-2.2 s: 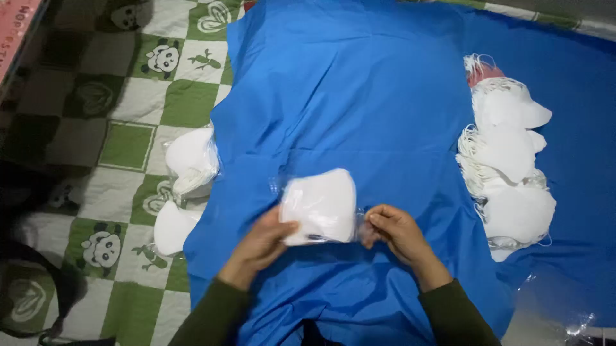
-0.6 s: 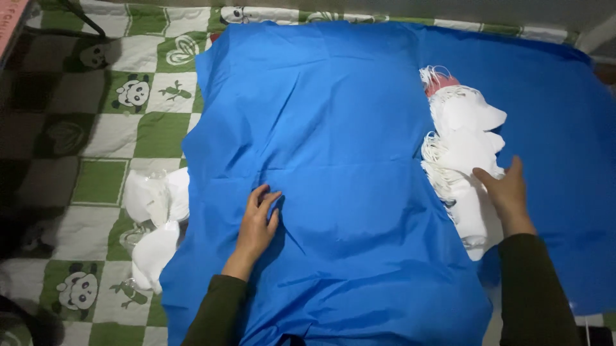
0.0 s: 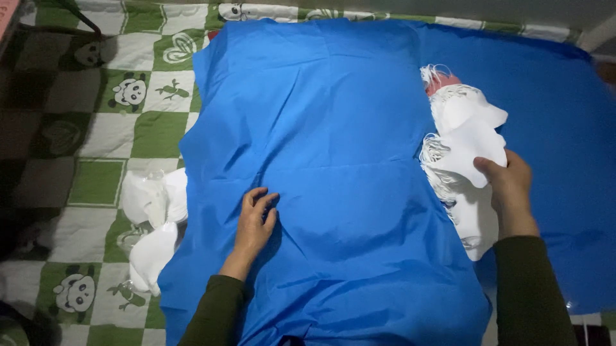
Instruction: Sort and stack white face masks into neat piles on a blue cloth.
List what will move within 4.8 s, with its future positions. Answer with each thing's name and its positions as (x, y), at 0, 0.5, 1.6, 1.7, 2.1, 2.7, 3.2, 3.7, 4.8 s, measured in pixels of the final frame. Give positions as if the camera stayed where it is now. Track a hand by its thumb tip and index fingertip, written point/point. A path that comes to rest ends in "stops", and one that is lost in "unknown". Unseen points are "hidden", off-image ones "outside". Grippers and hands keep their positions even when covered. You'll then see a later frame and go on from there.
thin stack of white masks: (472, 152) (353, 249) (328, 239) (328, 240) (326, 247) (327, 243) (325, 244) (325, 245) (320, 238)
stack of white masks: (475, 215) (475, 215) (475, 215) (475, 215) (475, 215) (475, 215) (475, 215) (485, 213) (335, 303)
left hand: (275, 212)/(276, 196) (283, 208)/(287, 186) (322, 240)/(322, 210) (317, 231)/(321, 212) (322, 240)/(330, 220) (319, 245)/(319, 228) (315, 236)/(306, 224) (313, 234)/(307, 224) (292, 214)/(310, 191)
right hand: (480, 165)/(495, 152) (388, 254)/(369, 240) (343, 239)/(356, 206) (342, 243)/(353, 208) (342, 242)/(340, 212) (344, 241)/(345, 208) (471, 215)/(490, 189) (486, 221)/(517, 178) (382, 284)/(379, 276)

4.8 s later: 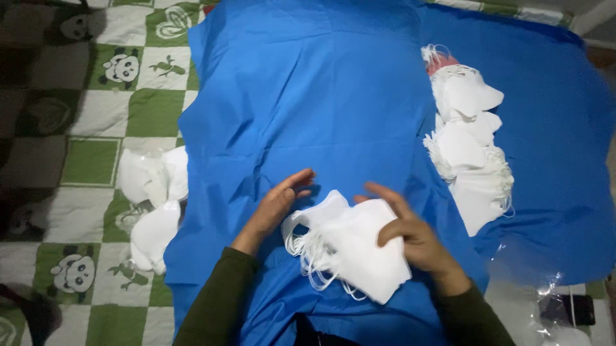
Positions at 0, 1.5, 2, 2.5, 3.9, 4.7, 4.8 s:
stack of white masks: (362, 249) (328, 229) stops
thick stack of white masks: (479, 202) (479, 202) (479, 202) (479, 202) (477, 189) stops
left hand: (291, 191)/(308, 170) (319, 228)/(318, 189) (323, 233)/(319, 200) stops
right hand: (383, 252)/(379, 246) (337, 234)/(345, 201) (340, 234)/(352, 203) (478, 161)/(492, 150) (461, 207)/(487, 194) (450, 194)/(478, 199) (450, 196)/(475, 200)

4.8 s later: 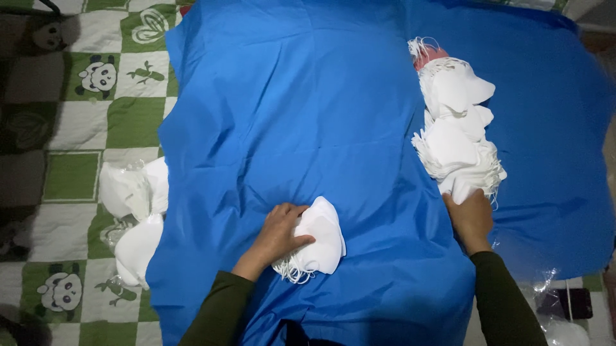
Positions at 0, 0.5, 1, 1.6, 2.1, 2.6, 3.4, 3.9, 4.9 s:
thick stack of white masks: (466, 187) (475, 187) (466, 177) (501, 178) (319, 269) (313, 250) (315, 251) (316, 251) (312, 255)
single white face mask: hidden hidden hidden hidden hidden hidden hidden (326, 239) (323, 195)
left hand: (312, 242)/(307, 210) (312, 240)/(306, 208) (312, 241)/(306, 208) (313, 240)/(305, 206) (277, 204)/(316, 192) (308, 241)/(312, 216) (315, 238)/(315, 222) (313, 236)/(312, 223) (307, 200)/(299, 190)
right hand: (444, 194)/(470, 198) (475, 205)/(486, 199) (449, 181)/(475, 187) (501, 195)/(514, 197) (343, 278)/(335, 280) (366, 246)/(347, 233) (337, 233)/(339, 207) (342, 237)/(345, 213) (346, 207)/(356, 172)

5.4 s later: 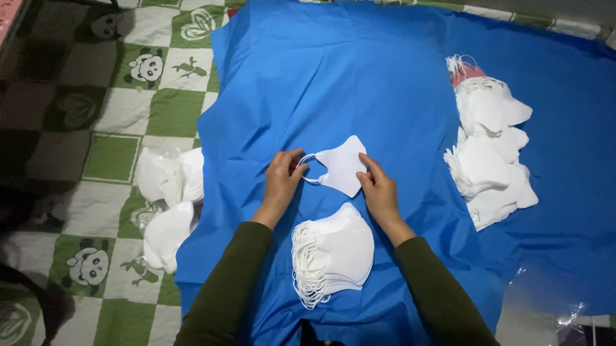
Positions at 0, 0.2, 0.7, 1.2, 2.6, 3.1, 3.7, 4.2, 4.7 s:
single white face mask: hidden hidden hidden hidden (350, 244) (348, 236) (363, 210) (348, 163) (343, 164)
left hand: (307, 167)/(303, 150) (307, 168)/(307, 150) (303, 164)/(303, 151) (326, 189)/(311, 154) (341, 241)/(335, 229) (331, 228)/(327, 223) (319, 209)/(319, 195) (305, 163)/(305, 153) (302, 164)/(305, 152)
right hand: (358, 175)/(360, 153) (360, 172)/(360, 153) (360, 174)/(362, 153) (355, 197)/(344, 181) (359, 238)/(361, 217) (360, 242)/(363, 240) (383, 220)/(389, 196) (371, 173)/(377, 148) (361, 171)/(362, 151)

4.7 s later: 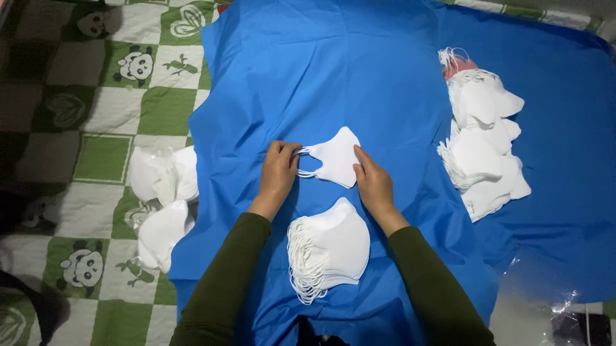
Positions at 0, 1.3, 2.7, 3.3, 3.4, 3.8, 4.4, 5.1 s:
single white face mask: hidden (356, 237) (353, 170) (335, 150) (334, 151) (334, 152) (343, 151) (343, 151)
left hand: (297, 159)/(300, 147) (336, 233)/(335, 227) (301, 168)/(303, 154) (299, 156)/(300, 144) (299, 158)/(300, 146) (295, 159)/(303, 148) (321, 215)/(325, 198) (331, 229)/(327, 226)
right hand: (355, 165)/(356, 145) (367, 216)/(359, 206) (373, 177)/(383, 150) (355, 163)/(356, 144) (354, 164)/(354, 146) (354, 165)/(351, 149) (370, 196)/(365, 182) (364, 225)/(356, 210)

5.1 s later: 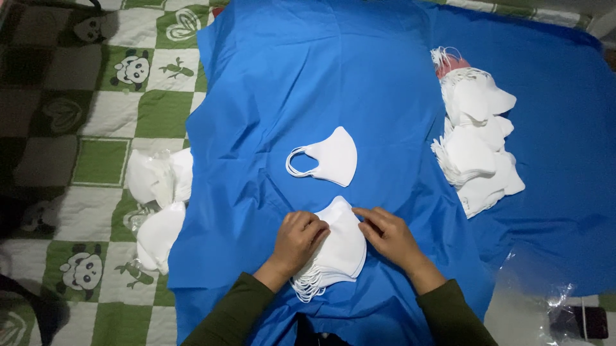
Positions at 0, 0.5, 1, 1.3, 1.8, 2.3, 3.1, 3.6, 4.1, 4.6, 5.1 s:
single white face mask: (341, 236) (341, 237) (339, 237) (339, 227) (348, 214) (341, 164) (334, 156) stops
left hand: (329, 230)/(324, 227) (331, 232)/(327, 225) (324, 228)/(325, 222) (321, 225)/(324, 220) (314, 220)/(313, 200) (300, 156)/(300, 149) (299, 158)/(299, 146) (297, 160)/(300, 149) (332, 238)/(333, 218) (329, 232)/(331, 228) (325, 226)/(326, 221)
right hand: (361, 226)/(353, 211) (359, 226)/(353, 211) (359, 226)/(351, 211) (358, 226)/(352, 211) (375, 213)/(370, 206) (361, 167)/(358, 151) (353, 158)/(347, 145) (353, 161)/(346, 148) (366, 218)/(358, 207) (362, 221)/(355, 212) (355, 232)/(355, 233)

